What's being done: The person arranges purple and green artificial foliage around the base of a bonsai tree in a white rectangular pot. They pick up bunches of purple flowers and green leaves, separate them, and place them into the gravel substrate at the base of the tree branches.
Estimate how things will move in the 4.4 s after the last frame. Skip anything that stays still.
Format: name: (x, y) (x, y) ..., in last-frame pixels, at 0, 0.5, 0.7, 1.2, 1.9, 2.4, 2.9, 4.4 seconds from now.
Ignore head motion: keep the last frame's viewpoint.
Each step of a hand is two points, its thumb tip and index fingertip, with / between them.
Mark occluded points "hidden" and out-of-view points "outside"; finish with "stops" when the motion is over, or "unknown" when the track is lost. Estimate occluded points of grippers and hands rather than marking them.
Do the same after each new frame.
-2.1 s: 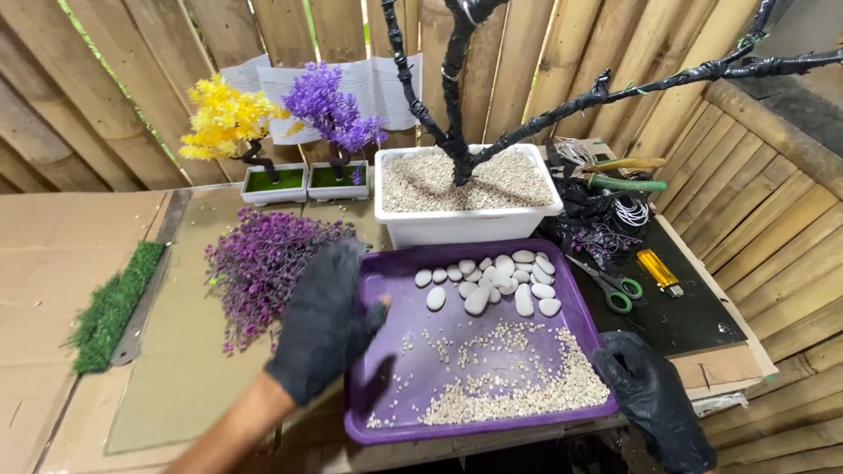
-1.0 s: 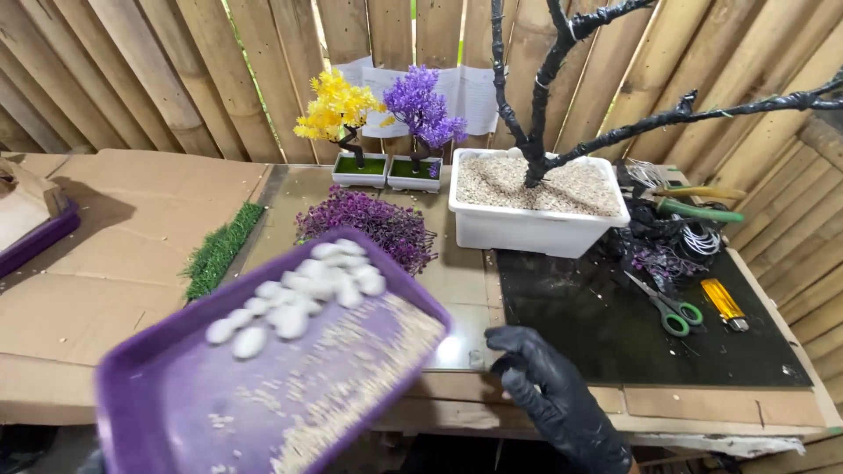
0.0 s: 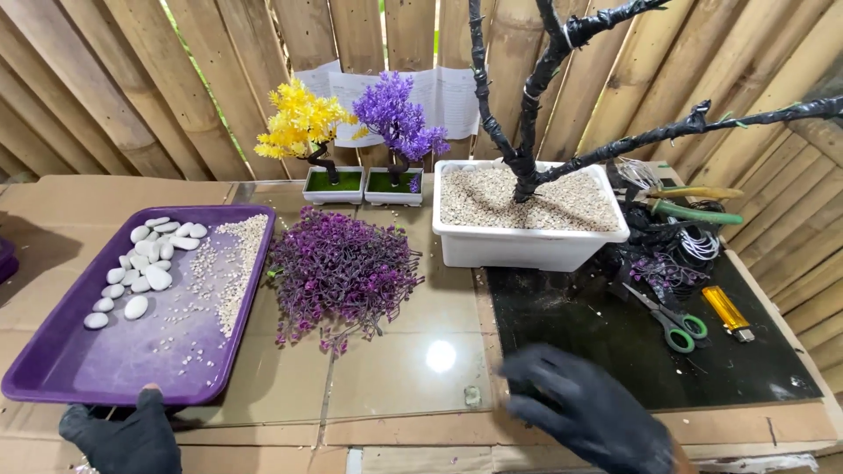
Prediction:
bunch of purple artificial foliage: (342, 271) (328, 269) (355, 301) (402, 324) (382, 300) (341, 262) (348, 309) (361, 291)
left hand: (151, 388)/(89, 402) (145, 394)/(126, 409) (248, 344)/(243, 343) (343, 333)/(338, 309) (383, 330)/(381, 274) (299, 340)/(238, 288) (341, 368)/(311, 310) (388, 342)/(398, 266)
right hand: (507, 400)/(496, 373) (342, 281)/(332, 258) (386, 302)/(369, 287) (443, 337)/(429, 293) (406, 331)/(394, 288) (382, 257)/(385, 246) (392, 288)/(397, 266) (395, 314)/(397, 304)

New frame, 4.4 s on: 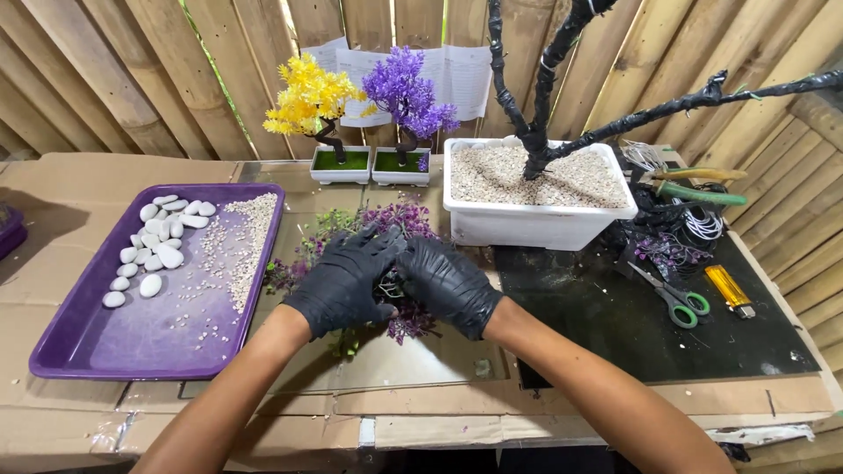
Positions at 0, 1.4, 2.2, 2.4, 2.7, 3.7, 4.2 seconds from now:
green artificial leaf sprigs: hidden (534, 314) (580, 330) stops
left hand: (396, 319)/(405, 244) (483, 290)/(486, 304) (368, 219)/(359, 222) (364, 241)/(347, 218) (378, 274)/(364, 234) (354, 264)/(348, 249) (355, 258)/(343, 228)
right hand: (405, 289)/(407, 281) (569, 333)/(561, 307) (587, 326)/(587, 300) (446, 315)/(449, 290) (380, 261)/(398, 252) (401, 264)/(403, 256) (372, 219)/(368, 217)

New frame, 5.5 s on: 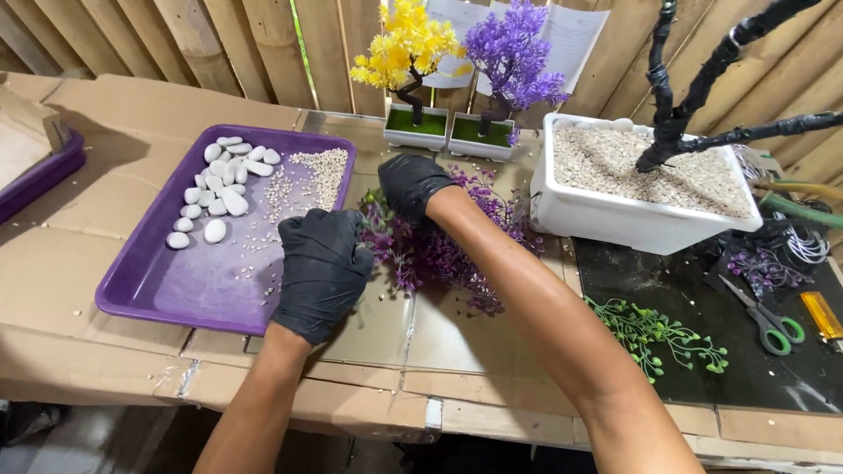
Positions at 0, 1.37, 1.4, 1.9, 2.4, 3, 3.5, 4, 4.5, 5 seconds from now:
green leaf sprig: hidden (580, 265) (576, 268) (640, 239) hidden hidden hidden hidden hidden hidden
green leaf sprig: hidden hidden hidden hidden hidden hidden (407, 245) (412, 238) (413, 239) (432, 249)
left hand: (363, 251)/(359, 230) (510, 269)/(509, 223) (510, 267)/(508, 225) (500, 283)/(506, 238) (382, 243)/(372, 220) (378, 229)/(373, 203) (386, 232)/(378, 229) (381, 226)/(378, 228) (388, 216)/(389, 227) (366, 210)/(379, 209)
right hand: (385, 185)/(388, 174) (544, 253)/(555, 241) (545, 252)/(555, 243) (627, 235)/(636, 230) (610, 290)/(609, 270) (391, 201)/(408, 201) (529, 174)/(536, 169) (522, 176)/(529, 192) (607, 298)/(598, 255) (485, 236)/(481, 239)

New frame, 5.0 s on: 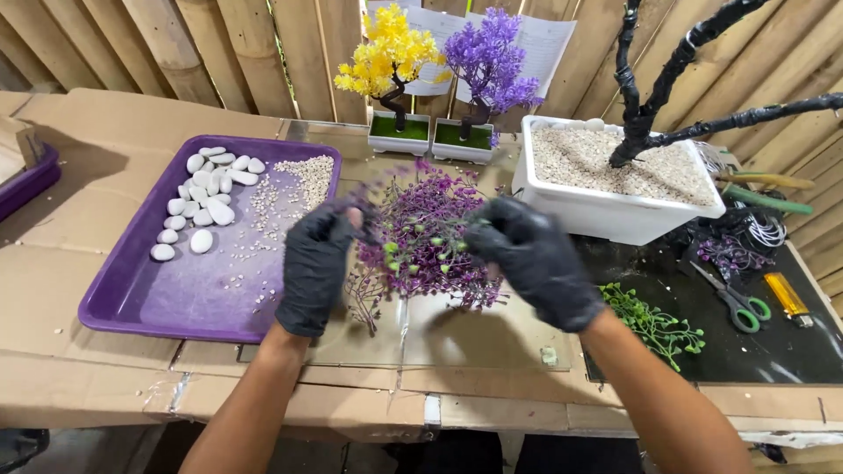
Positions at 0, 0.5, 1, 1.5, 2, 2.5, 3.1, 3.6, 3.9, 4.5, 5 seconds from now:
small green leaf sprig: hidden hidden hidden (463, 191) (592, 261) (573, 320) (625, 156) (624, 157) (618, 156) (628, 163) (650, 156)
left hand: (357, 213)/(369, 212) (356, 223)/(351, 233) (378, 262)/(364, 241) (381, 269)/(362, 231) (438, 259)/(438, 220) (577, 331)/(581, 325) (618, 164)/(612, 164) (625, 155)/(610, 156) (623, 162)/(611, 158) (630, 160)/(618, 154) (619, 173)/(600, 165)
right hand: (474, 232)/(470, 236) (539, 273)/(523, 256) (399, 261)/(408, 255) (495, 168)/(496, 158) (610, 284)/(628, 271) (600, 336)/(606, 334) (691, 175)/(695, 165) (668, 184)/(674, 179) (667, 185)/(673, 182) (670, 183)/(676, 179) (669, 154)/(674, 159)

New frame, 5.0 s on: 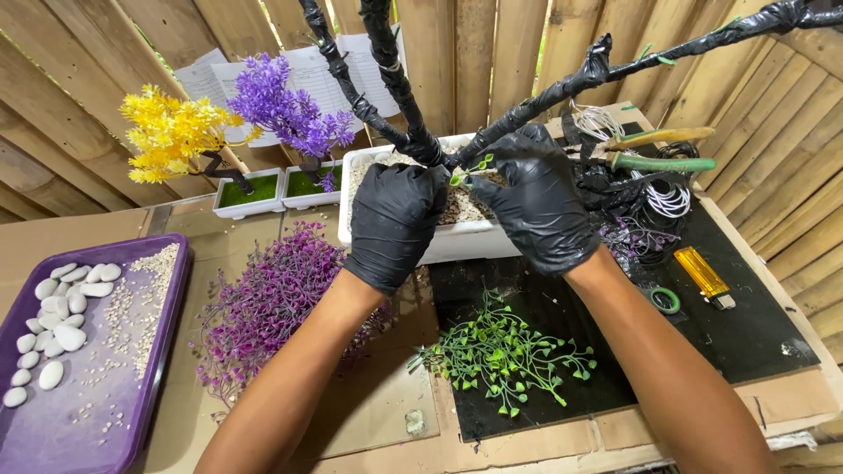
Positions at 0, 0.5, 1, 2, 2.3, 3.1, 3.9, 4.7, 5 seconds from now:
small green leaf sprig: (468, 171) (459, 171) (478, 176) (474, 181) (447, 179) (440, 185) (466, 179) (473, 173) (460, 166)
left hand: (454, 193)/(430, 189) (436, 195)/(434, 187) (439, 199)/(436, 185) (437, 189)/(434, 182) (440, 189)/(432, 186) (433, 190)/(433, 184) (442, 191)/(439, 183) stops
right hand: (468, 172)/(482, 173) (458, 185)/(465, 171) (459, 181)/(462, 171) (458, 185)/(465, 172) (459, 190)/(467, 181) (457, 192)/(464, 189) (469, 211)/(459, 208) (472, 226)/(470, 220) (466, 222)/(459, 214)

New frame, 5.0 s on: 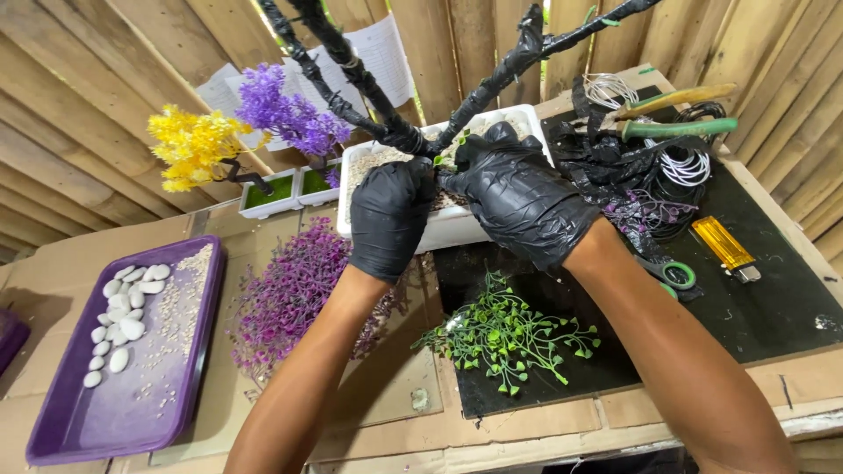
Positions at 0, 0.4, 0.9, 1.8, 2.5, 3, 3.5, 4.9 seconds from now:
left hand: (432, 174)/(429, 177) (423, 183)/(421, 166) (397, 175)/(386, 146) (443, 168)/(437, 161) (455, 168)/(433, 141) (456, 166)/(435, 150) (458, 161)/(436, 144) (442, 149)/(437, 140)
right hand: (458, 205)/(453, 198) (467, 182)/(472, 175) (432, 179)/(430, 183) (424, 154)/(440, 161) (442, 156)/(446, 124) (441, 153)/(452, 158) (446, 153)/(455, 160) (431, 158)/(440, 162)

